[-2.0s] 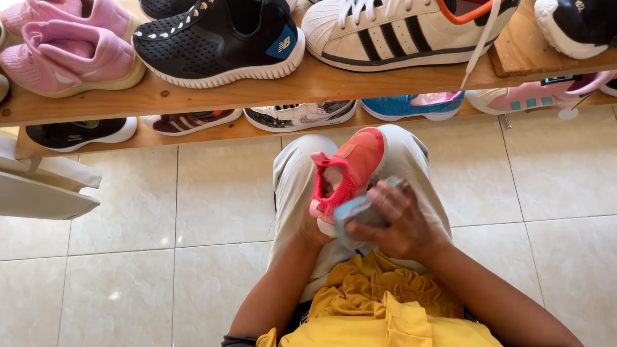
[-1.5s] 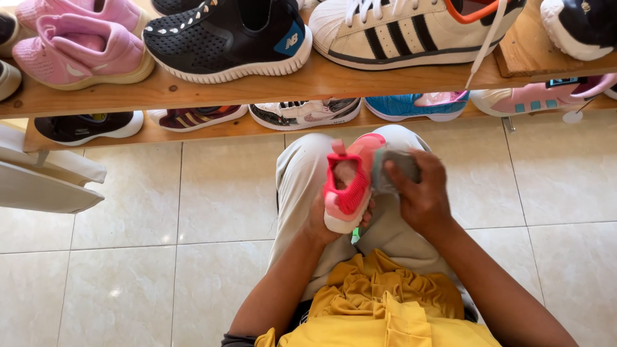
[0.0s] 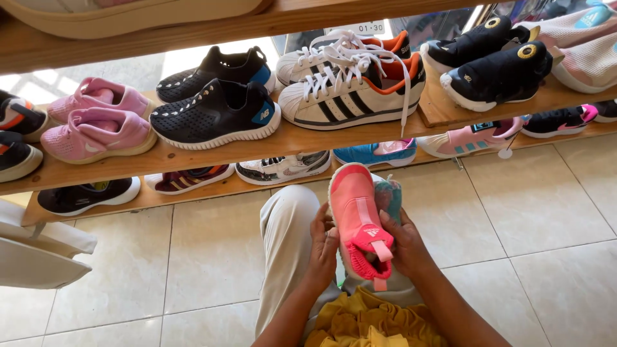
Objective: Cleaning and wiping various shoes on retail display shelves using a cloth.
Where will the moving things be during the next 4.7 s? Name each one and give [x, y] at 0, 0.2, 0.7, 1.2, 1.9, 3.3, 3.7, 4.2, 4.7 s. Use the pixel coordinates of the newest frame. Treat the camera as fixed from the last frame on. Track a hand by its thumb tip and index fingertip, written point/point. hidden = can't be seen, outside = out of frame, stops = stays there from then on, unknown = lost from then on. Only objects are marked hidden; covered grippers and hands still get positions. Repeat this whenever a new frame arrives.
pink slip-on child's sneaker: [359, 222] [356, 225] [339, 223] [342, 237] [336, 230] [355, 199] [462, 26] outside outside
teal, pink and grey cleaning cloth pad: [388, 200] [400, 204] [355, 241] [366, 197] [353, 198] [446, 209] outside outside outside
left hand: [329, 228]/[329, 207] [334, 221]/[337, 201] [336, 229]/[345, 199] [328, 247]/[345, 201] [325, 247]/[339, 202] [325, 194]/[334, 176] [437, 134]/[377, 47] outside outside
right hand: [389, 215]/[377, 204] [386, 218]/[387, 201] [370, 240]/[356, 216] [367, 213]/[353, 193] [361, 211]/[341, 190] [406, 217]/[426, 177] [562, 78]/[543, 40] outside outside

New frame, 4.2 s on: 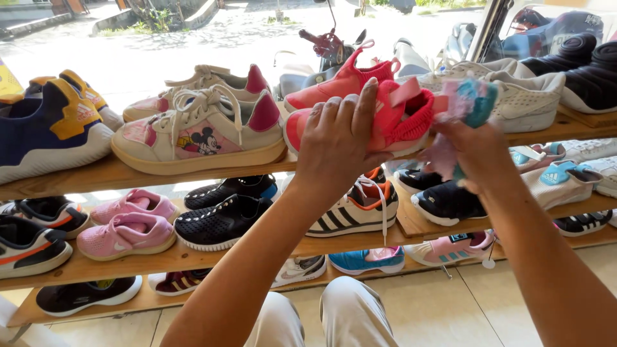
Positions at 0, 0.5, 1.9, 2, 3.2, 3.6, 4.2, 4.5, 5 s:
pink slip-on child's sneaker: [364, 123] [362, 120] [353, 116] [351, 115] hidden hidden hidden hidden hidden
pink slip-on child's sneaker: [337, 85] [337, 85] [326, 74] [337, 49] [343, 328] outside outside [320, 337] [318, 343]
teal, pink and grey cleaning cloth pad: [466, 111] [395, 38] [386, 46] [413, 37] [416, 327] [348, 298] [342, 321] [347, 330] [357, 311]
left hand: [394, 158]/[368, 77] [392, 151]/[357, 80] [382, 137]/[344, 74] [380, 137]/[340, 76] [327, 326]/[336, 317] [333, 338]/[337, 320] [321, 339]/[334, 327] [310, 339]/[332, 330] outside
right hand: [447, 111]/[434, 107] [384, 49]/[393, 34] [377, 76]/[367, 55] [389, 65]/[386, 41] [423, 327]/[406, 306] [354, 318]/[336, 294] [356, 321]/[337, 307] [361, 324]/[347, 301] [368, 331]/[352, 316]

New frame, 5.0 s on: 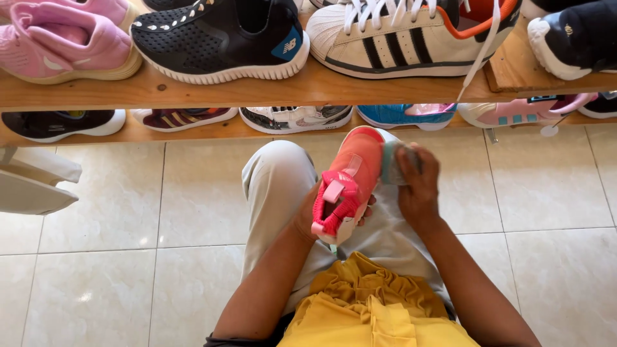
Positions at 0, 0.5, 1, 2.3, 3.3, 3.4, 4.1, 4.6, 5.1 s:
pink slip-on child's sneaker: [348, 185] [352, 183] [358, 173] [363, 172] [371, 174] [363, 178] [362, 174] [368, 151] [455, 135]
teal, pink and grey cleaning cloth pad: [397, 162] [381, 209] [368, 228] [393, 173] [415, 134] [390, 155] [400, 153] [435, 170] [519, 196]
left hand: [343, 213]/[360, 198] [350, 208]/[355, 181] [347, 180]/[340, 152] [360, 200]/[331, 159] [361, 206]/[327, 167] [361, 204]/[327, 167] [361, 203]/[330, 163] [373, 195]/[329, 150] [460, 202]/[416, 148]
right hand: [402, 182]/[393, 166] [398, 187]/[394, 179] [381, 219]/[375, 201] [399, 193]/[394, 166] [399, 166]/[394, 144] [395, 168]/[390, 143] [396, 174]/[391, 150] [440, 170]/[431, 159] [467, 199]/[505, 151]

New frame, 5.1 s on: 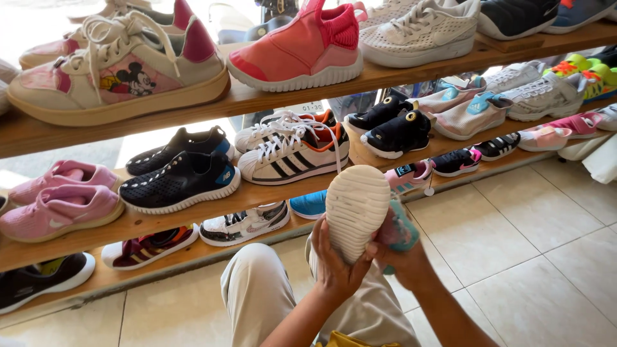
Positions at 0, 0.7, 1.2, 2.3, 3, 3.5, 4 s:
pink slip-on child's sneaker: [357, 212] outside [317, 1] [293, 28] hidden hidden hidden
white perforated lace-up sneaker: [420, 35] [420, 35] [420, 35] [444, 39] [354, 225] [355, 251] [338, 269]
teal, pink and grey cleaning cloth pad: [397, 231] [514, 24] outside [480, 25] [383, 257] [337, 270] [365, 211]
left hand: [368, 249]/[321, 222] [340, 241]/[336, 214] [335, 237]/[336, 221] [323, 240]/[325, 229] [352, 258]/[342, 225] [334, 274]/[339, 255] [318, 273]/[336, 278]
right hand: [370, 245]/[378, 208] [464, 42]/outside outside [477, 56]/[482, 22] [365, 252]/[371, 240] [343, 272]/[355, 234] [347, 241]/[351, 212]

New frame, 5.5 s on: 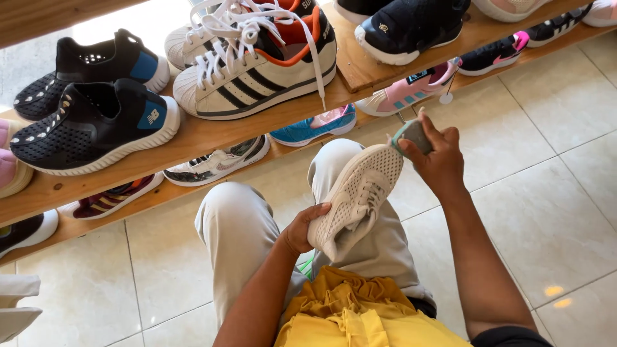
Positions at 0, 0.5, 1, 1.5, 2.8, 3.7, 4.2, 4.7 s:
white perforated lace-up sneaker: [357, 200] [358, 204] [375, 191] [346, 203] [355, 215] [359, 220] [354, 181] [391, 160]
teal, pink and grey cleaning cloth pad: [412, 140] [425, 155] [428, 162] [382, 183] [380, 145] [395, 175] hidden hidden
left hand: [325, 201]/[349, 205] [332, 208]/[354, 210] [341, 198]/[360, 192] [346, 219]/[350, 189] [338, 220]/[370, 206] [352, 217]/[374, 211] [353, 177]/[364, 170] [384, 196]/[378, 161]
right hand: [387, 157]/[408, 122] [403, 151]/[418, 129] [393, 172]/[395, 150] [373, 196]/[393, 157] [380, 168]/[379, 145] [397, 194]/[394, 173] unknown

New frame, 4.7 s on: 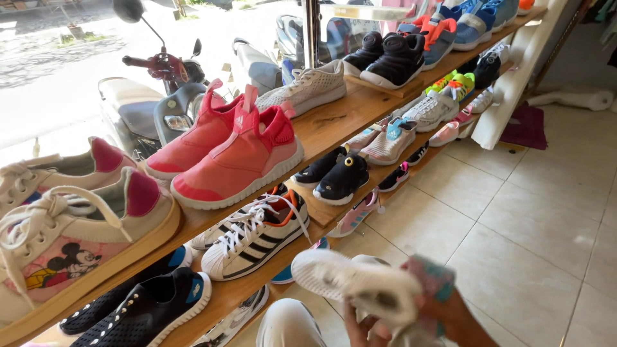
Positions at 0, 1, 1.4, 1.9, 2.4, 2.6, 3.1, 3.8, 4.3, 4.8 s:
white perforated lace-up sneaker: [355, 285] [333, 128] [320, 133] [323, 130] [301, 133] [289, 153] stops
white perforated lace-up sneaker: [304, 91] [304, 91] [304, 91] [274, 107] [346, 72] [413, 149] [381, 261] [374, 302] [371, 297] [372, 303]
teal, pink and grey cleaning cloth pad: hidden [399, 93] [360, 84] [285, 83] [421, 81] [472, 179] [443, 255] [388, 233] [397, 229] [383, 244]
left hand: [363, 318]/[347, 289] [320, 145]/[323, 113] [343, 142]/[313, 116] [336, 143]/[309, 121] [336, 145]/[312, 120] [373, 185]/[362, 156] [375, 265]/[379, 263] [366, 303]/[377, 304] [358, 303]/[377, 303] [352, 304]/[373, 305]

